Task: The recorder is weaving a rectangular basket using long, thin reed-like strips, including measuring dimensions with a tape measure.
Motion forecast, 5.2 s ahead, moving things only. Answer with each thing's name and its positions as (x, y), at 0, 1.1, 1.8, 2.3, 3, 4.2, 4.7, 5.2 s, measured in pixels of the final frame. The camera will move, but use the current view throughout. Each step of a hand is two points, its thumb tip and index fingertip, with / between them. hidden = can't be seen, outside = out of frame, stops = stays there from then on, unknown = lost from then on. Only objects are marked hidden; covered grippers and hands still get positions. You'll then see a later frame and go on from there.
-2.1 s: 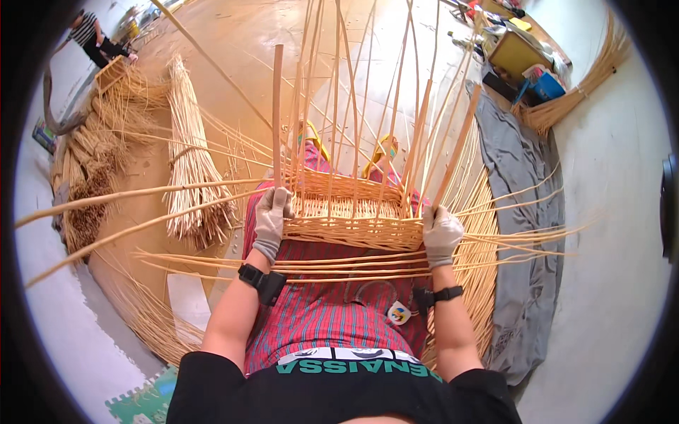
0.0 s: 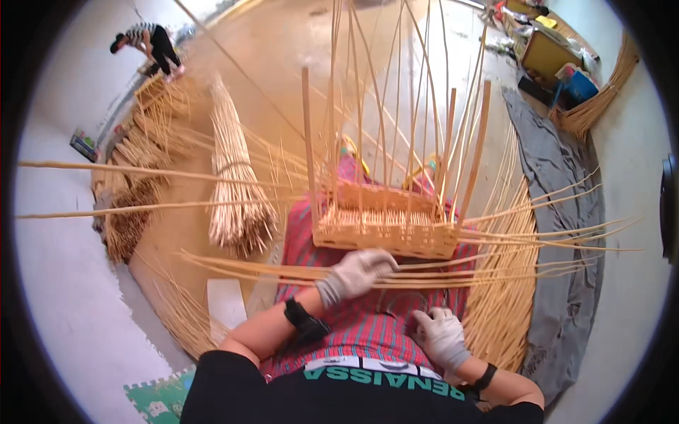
small tape measure: (426, 321) (306, 85) (306, 84) hidden hidden (382, 162) stops
left hand: (382, 263)/(383, 260) (300, 70)/(305, 73) (302, 72)/(310, 68) (366, 154)/(362, 127) (455, 245)/(460, 201) (472, 146)/(460, 142) (422, 212)/(430, 210) (297, 258)/(300, 251)
right hand: (416, 332)/(419, 311) (485, 85)/(494, 84) (494, 94)/(486, 85) (414, 292)/(413, 257) (500, 230)/(503, 225) (440, 216)/(458, 218) (449, 209)/(461, 205) (480, 252)/(481, 243)

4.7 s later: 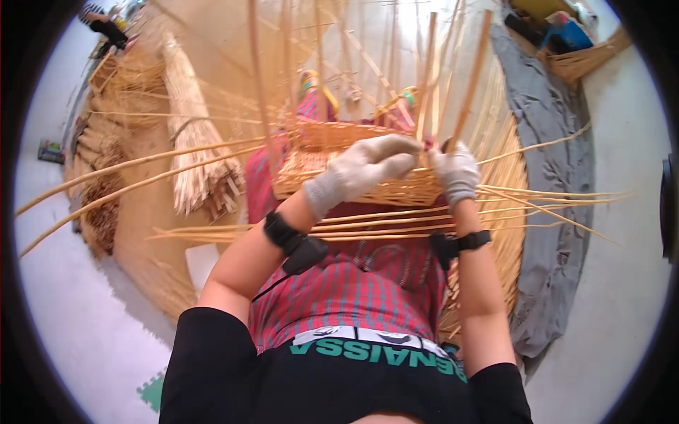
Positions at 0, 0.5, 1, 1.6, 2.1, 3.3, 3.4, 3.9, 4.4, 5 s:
long thin reed strip: hidden (349, 202) (355, 199) (228, 290) (240, 289) (428, 158) (423, 153) (383, 140) (416, 180) (401, 115)
left hand: (402, 156)/(412, 153) (262, 219)/(264, 211) (265, 201)/(262, 181) (246, 195)/(257, 201) (266, 145)/(287, 146) (307, 183)/(296, 173) (307, 182)/(296, 173) (308, 172)/(295, 173) (310, 159)/(290, 172) (345, 168)/(342, 174)
right hand: (434, 148)/(446, 143) (472, 202)/(473, 193) (362, 189)/(329, 195) (231, 310)/(231, 294) (245, 288)/(246, 280) (365, 159)/(375, 157) (356, 156)/(364, 147) (360, 133)/(358, 126) (386, 172)/(374, 180) (390, 118)/(396, 101)

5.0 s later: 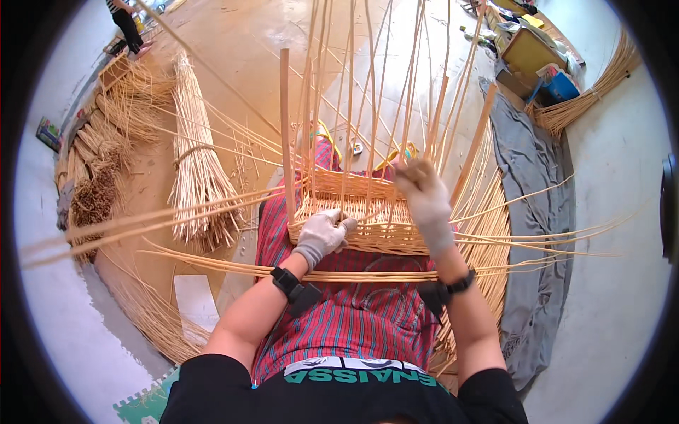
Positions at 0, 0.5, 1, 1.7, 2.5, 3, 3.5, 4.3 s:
rectangular wicker basket with upright stakes: (361, 212) (366, 216) (363, 215) (374, 220) (352, 178) (441, 235) (385, 206) (383, 167)
long thin reed strip: (408, 175) (455, 221) (479, 229) (493, 236) hidden hidden hidden hidden
small bunch of spare reed strips: (355, 277) (355, 277) (355, 277) (393, 274) (351, 313) (365, 315) stops
left hand: (353, 219)/(348, 223) (361, 208)/(347, 206) (399, 227)/(395, 227) (403, 221)/(405, 196) (403, 144)/(381, 85) (460, 264)/(474, 208) (456, 334)/(493, 281) (337, 137)/(342, 133)
right hand: (400, 178)/(407, 164) (441, 227)/(437, 219) (464, 219)/(470, 213) (450, 270)/(443, 269) (378, 327)/(382, 320) (511, 161)/(515, 147) (520, 211)/(517, 196) (437, 115)/(453, 121)

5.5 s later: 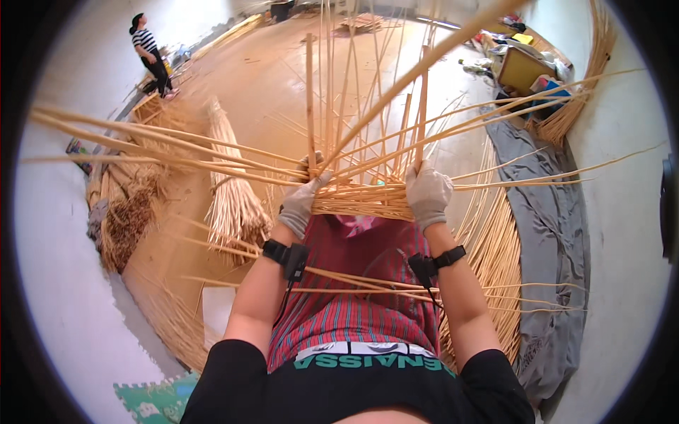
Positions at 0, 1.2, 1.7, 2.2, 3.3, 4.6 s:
rectangular wicker basket with upright stakes: (363, 196) (348, 201) (343, 211) (365, 208) (363, 215) (368, 214)
left hand: (326, 175)/(322, 161) (336, 231)/(334, 236) (336, 235)/(335, 238) (339, 226)/(330, 213) (353, 209)/(331, 180) (354, 214)/(349, 221)
right hand: (410, 168)/(421, 172) (318, 120)/(305, 138) (315, 127)/(313, 147) (388, 176)/(387, 180) (363, 137)/(368, 127) (402, 197)/(406, 191)

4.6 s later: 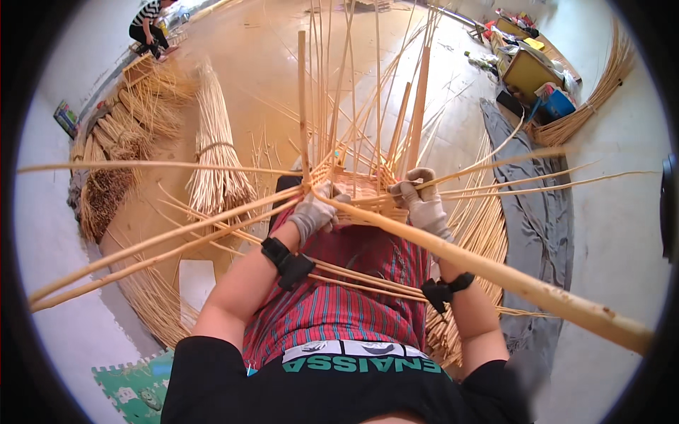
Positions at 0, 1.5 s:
left hand: (348, 195)/(341, 202) (353, 188)/(342, 184)
right hand: (402, 182)/(407, 176) (377, 171)/(373, 174)

